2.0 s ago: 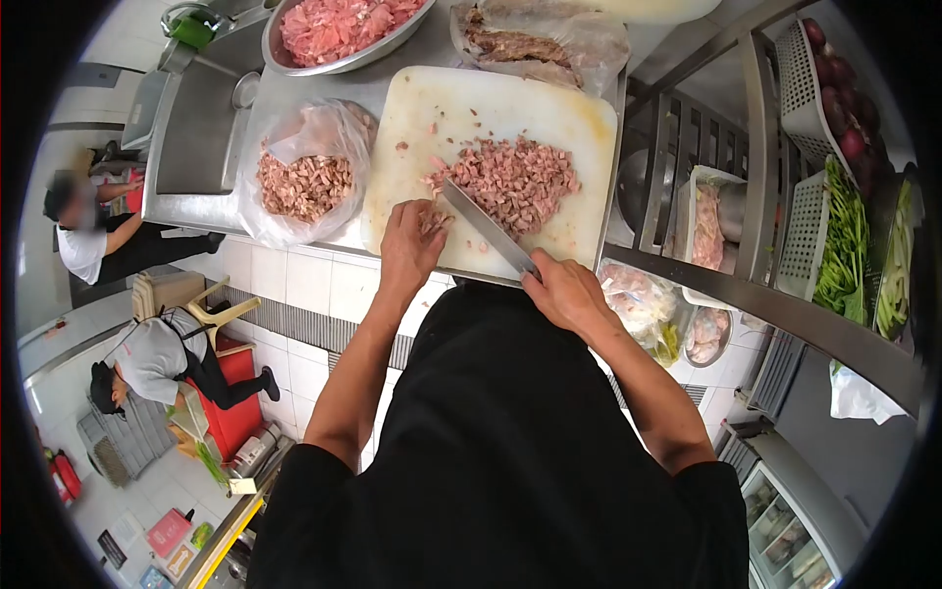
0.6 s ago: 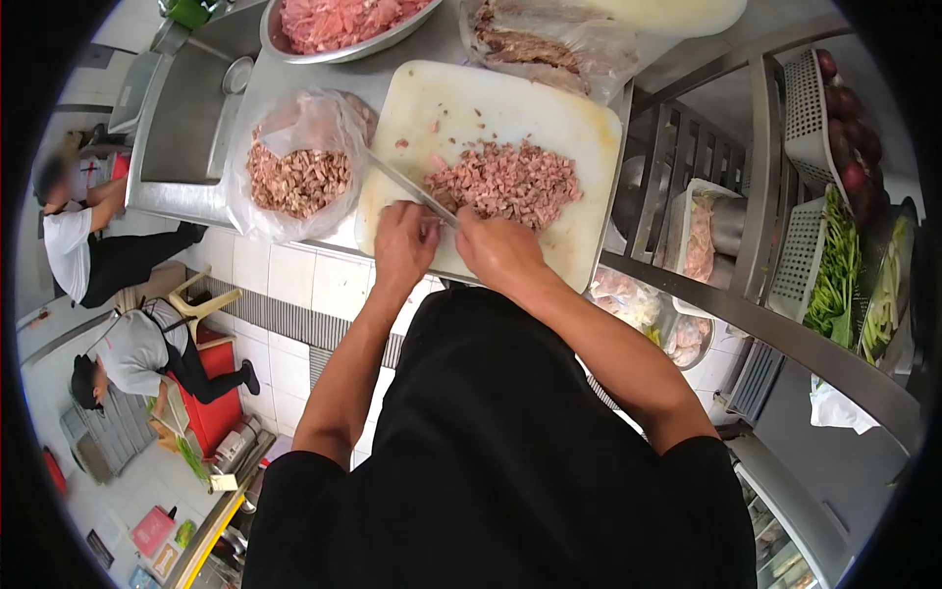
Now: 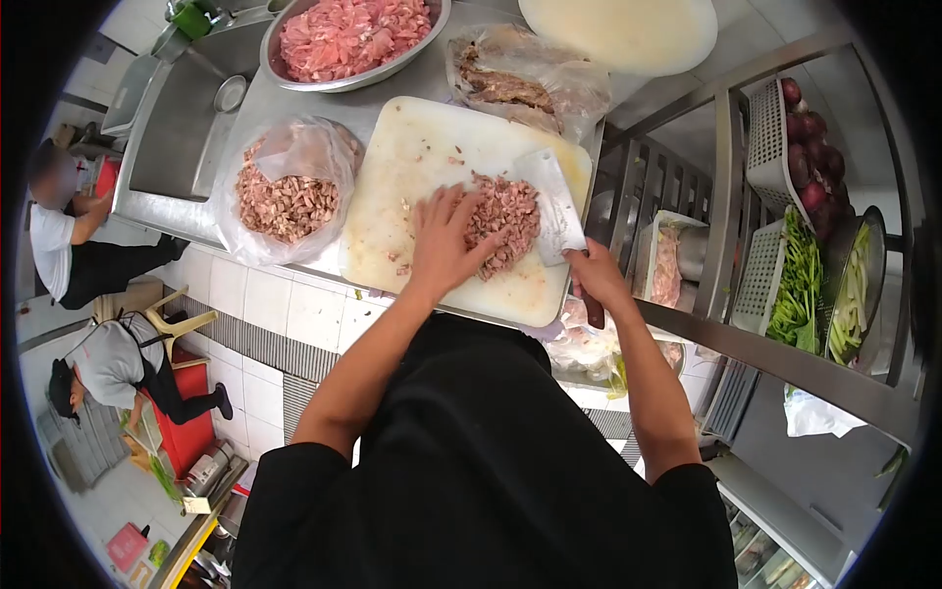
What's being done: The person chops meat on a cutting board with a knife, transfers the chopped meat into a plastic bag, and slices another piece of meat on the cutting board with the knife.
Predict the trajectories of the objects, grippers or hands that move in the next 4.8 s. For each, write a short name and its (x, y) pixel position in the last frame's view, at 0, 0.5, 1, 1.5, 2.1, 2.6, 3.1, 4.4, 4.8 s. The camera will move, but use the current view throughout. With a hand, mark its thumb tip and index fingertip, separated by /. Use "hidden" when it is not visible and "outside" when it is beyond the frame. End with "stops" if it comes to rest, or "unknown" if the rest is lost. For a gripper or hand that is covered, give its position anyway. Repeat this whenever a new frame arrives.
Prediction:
steel cleaver: (556, 215) (499, 194) (253, 191) (231, 234) (325, 136) (368, 154) (580, 264) (360, 146) (360, 146)
plastic bag of diced meat: (287, 194) (287, 194) (286, 183) (282, 198) (302, 186) (298, 180) (305, 182) (291, 175) (250, 158)
pile of chopped meat: (497, 222) (466, 227) stops
left hand: (494, 240)/(472, 187) (405, 224)/(371, 193) (195, 158)/(208, 156) (208, 192)/(222, 191) (226, 198)/(226, 191) (332, 268)/(329, 249) (466, 235)/(430, 181) (188, 164)/(199, 154) (99, 206)/(118, 184)
right hand: (566, 245)/(566, 252) (537, 247)/(550, 242) (357, 183)/(361, 174) (346, 213)/(346, 205) (418, 151)/(424, 144) (447, 175)/(458, 166) (585, 299)/(585, 308) (310, 92)/(320, 90) (307, 21)/(303, 32)

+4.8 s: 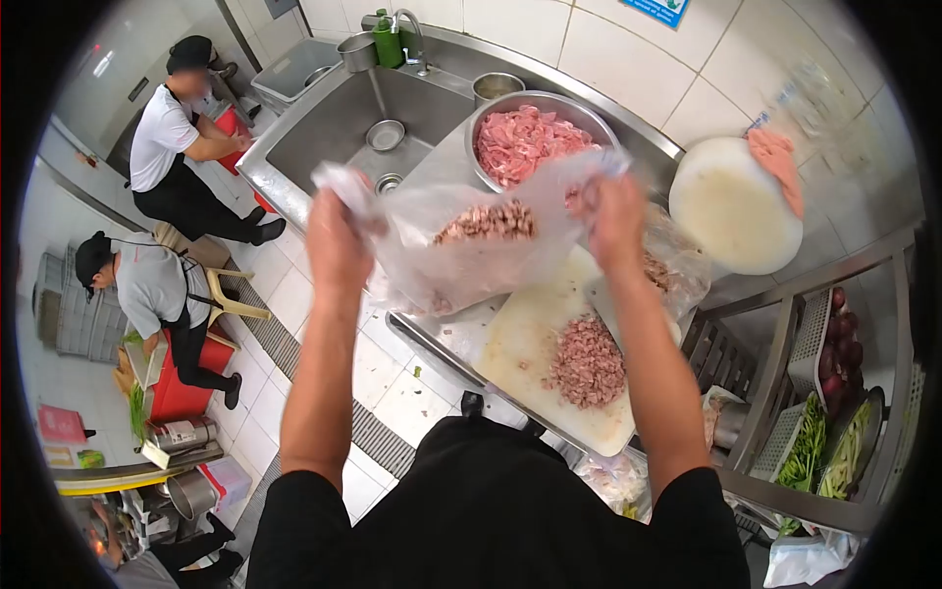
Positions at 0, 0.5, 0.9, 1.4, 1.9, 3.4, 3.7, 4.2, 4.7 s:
steel cleaver: (605, 308) (605, 308) (605, 308) (605, 308) (673, 344) (676, 380) (637, 346) (538, 265) (695, 364)
plastic bag of diced meat: (474, 240) (433, 283) (466, 274) (472, 260) (463, 262) (463, 262) (463, 262) (455, 261) (457, 255)
pile of chopped meat: (589, 362) (589, 362) (589, 362) (589, 362) (591, 368) (622, 344) (590, 290) (603, 351) (599, 355)
left hand: (323, 178)/(359, 178) (463, 240)/(472, 218) (431, 317)/(430, 252) (515, 293)/(507, 279) (603, 345)/(603, 321) (646, 356)/(645, 326) (607, 294)/(595, 261) (441, 241)/(426, 216) (594, 323)/(593, 294)
right hand: (588, 175)/(583, 183) (487, 256)/(477, 236) (538, 266)/(526, 216) (652, 355)/(659, 336) (644, 381)/(649, 349) (622, 400)/(620, 409) (592, 359)/(593, 367) (538, 297)/(546, 297) (659, 403)/(666, 396)

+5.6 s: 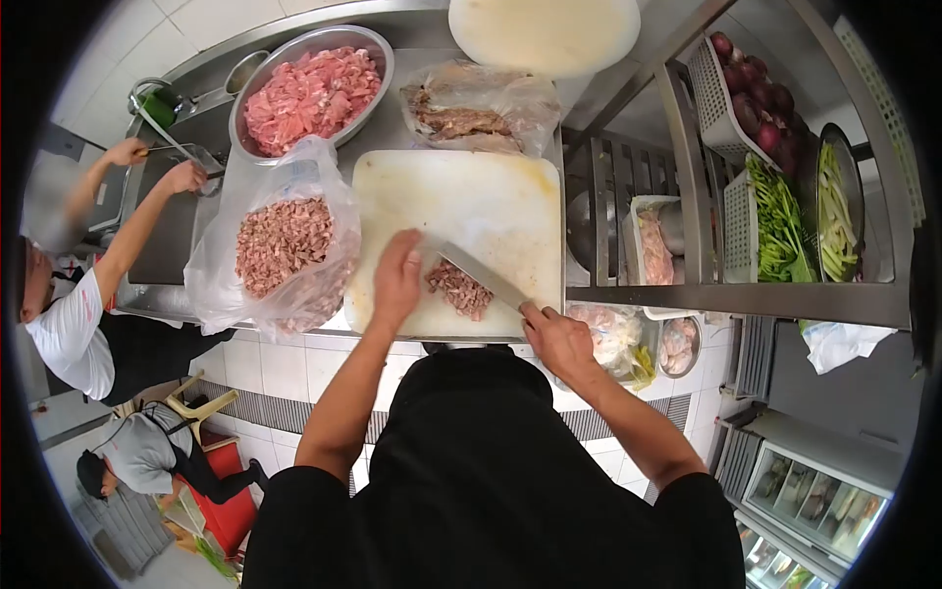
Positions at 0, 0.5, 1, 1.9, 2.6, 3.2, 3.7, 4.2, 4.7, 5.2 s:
steel cleaver: (483, 277) (537, 302) (475, 293) (413, 201) (546, 261) (547, 258) (548, 255) (547, 255) (542, 246) (540, 237)
long piece of cooked meat: (459, 118) (459, 118) (459, 118) (459, 118) (459, 118) (459, 118) (459, 118) (459, 118) (452, 123) (468, 231)
left hand: (428, 253)/(427, 237) (491, 306)/(468, 247) (487, 274)/(470, 246) (237, 246)/(233, 242) (482, 100)/(478, 96) (487, 101)/(481, 96) (469, 70)/(470, 46) (455, 81)/(456, 64) (419, 131)/(423, 134) (457, 258)/(468, 263)
right hand: (529, 323)/(529, 309) (545, 341)/(543, 349) (476, 329)/(480, 340) (454, 266)/(456, 247) (568, 309)/(574, 297) (578, 303)/(579, 291) (582, 297)/(583, 287) (578, 298)/(579, 286) (572, 290)/(577, 280) (558, 284)/(570, 269)

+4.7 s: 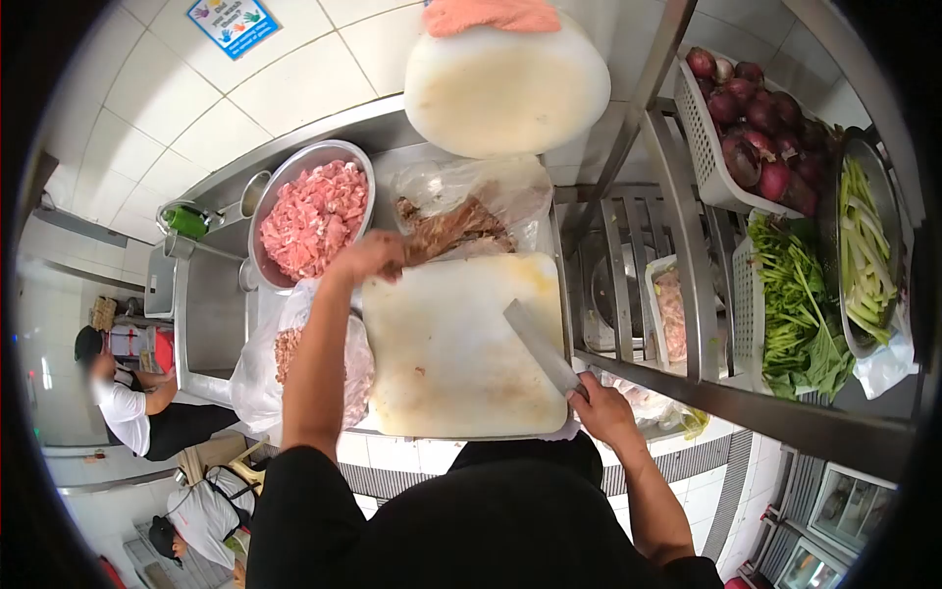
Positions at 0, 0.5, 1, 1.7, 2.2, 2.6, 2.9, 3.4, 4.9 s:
steel cleaver: (540, 349) (538, 339) (535, 337) (534, 327) (513, 312) (515, 299) (509, 316) (568, 333) (539, 356)
long piece of cooked meat: (439, 236) (473, 337) (464, 348) (453, 375) (468, 371) (472, 369) (465, 366) (443, 365) (457, 374)
left hand: (402, 257)/(410, 255) (458, 371)/(474, 370) (454, 355)/(464, 332) (493, 360)/(478, 337) (497, 365)/(481, 330) (498, 369)/(482, 330) (485, 367)/(474, 327) (523, 335)/(525, 314) (466, 384)/(478, 351)
right hand: (571, 392)/(580, 376) (557, 387)/(572, 366) (557, 379)/(570, 369) (553, 371)/(563, 362) (530, 364)/(542, 357) (530, 357)/(541, 352) (532, 357)/(542, 349) (573, 375)/(580, 377) (561, 402)/(576, 394)

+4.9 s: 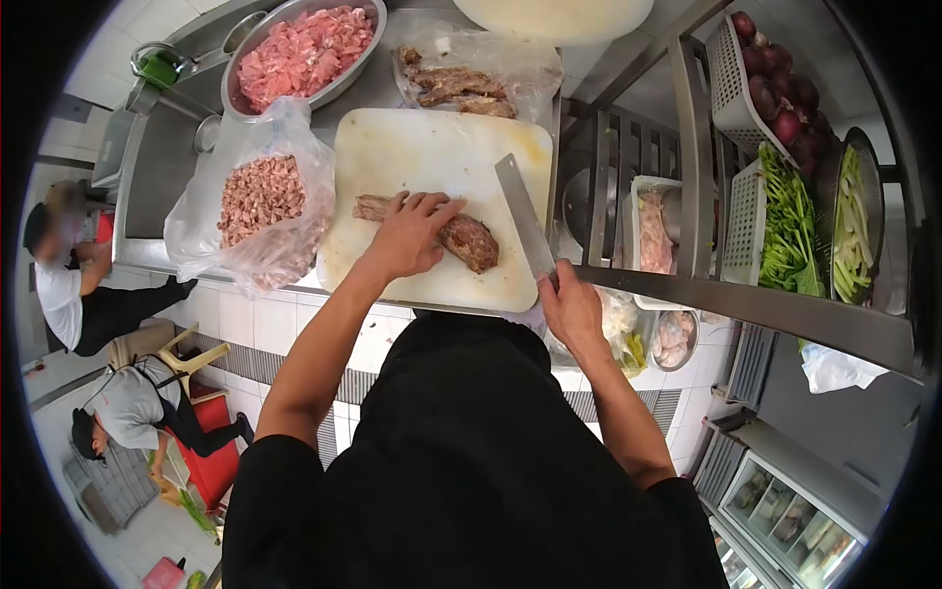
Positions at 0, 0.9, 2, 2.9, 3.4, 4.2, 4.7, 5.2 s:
steel cleaver: (525, 219) (522, 257) (487, 199) (478, 195) (487, 210) (488, 202) (487, 207) (474, 198)
left hand: (436, 239)/(460, 200) (477, 237)/(486, 216) (479, 233)/(484, 210) (479, 231)/(482, 207) (479, 231)/(479, 206) (467, 232)/(474, 209) stops
right hand: (542, 273)/(557, 271) (552, 312)/(566, 310) (513, 250)/(525, 247) (502, 247)/(512, 246) (510, 264)/(524, 260) (511, 251)/(524, 240) (509, 255)/(522, 250) (496, 251)/(508, 248)

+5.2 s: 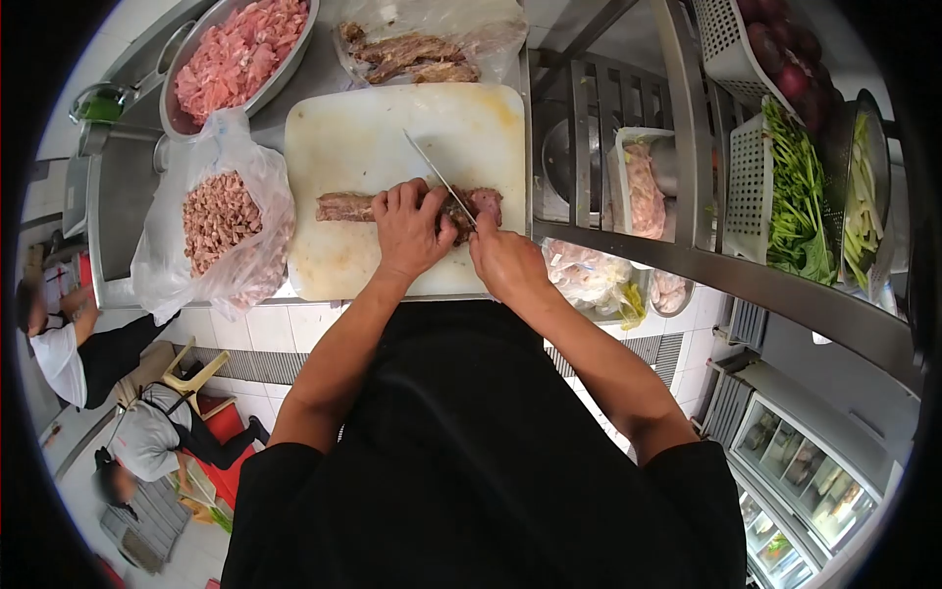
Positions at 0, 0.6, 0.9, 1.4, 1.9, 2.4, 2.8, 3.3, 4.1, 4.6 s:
steel cleaver: (442, 178) (436, 176) (464, 213) (478, 224) (456, 211) (447, 190) (433, 180) (463, 221) (473, 228) (476, 233)
left hand: (443, 214)/(443, 186) (442, 212)/(439, 186) (444, 212)/(440, 186) (442, 214)/(437, 188) (443, 213)/(436, 187) (433, 215)/(428, 188) stops
right hand: (473, 234)/(487, 228) (476, 229)/(483, 219) (503, 268)/(510, 263) (519, 282)/(530, 266) (498, 269)/(505, 264) (486, 241)/(500, 234) (472, 231)/(486, 225) (501, 272)/(511, 263) (515, 283)/(531, 280) (507, 274)/(516, 266)

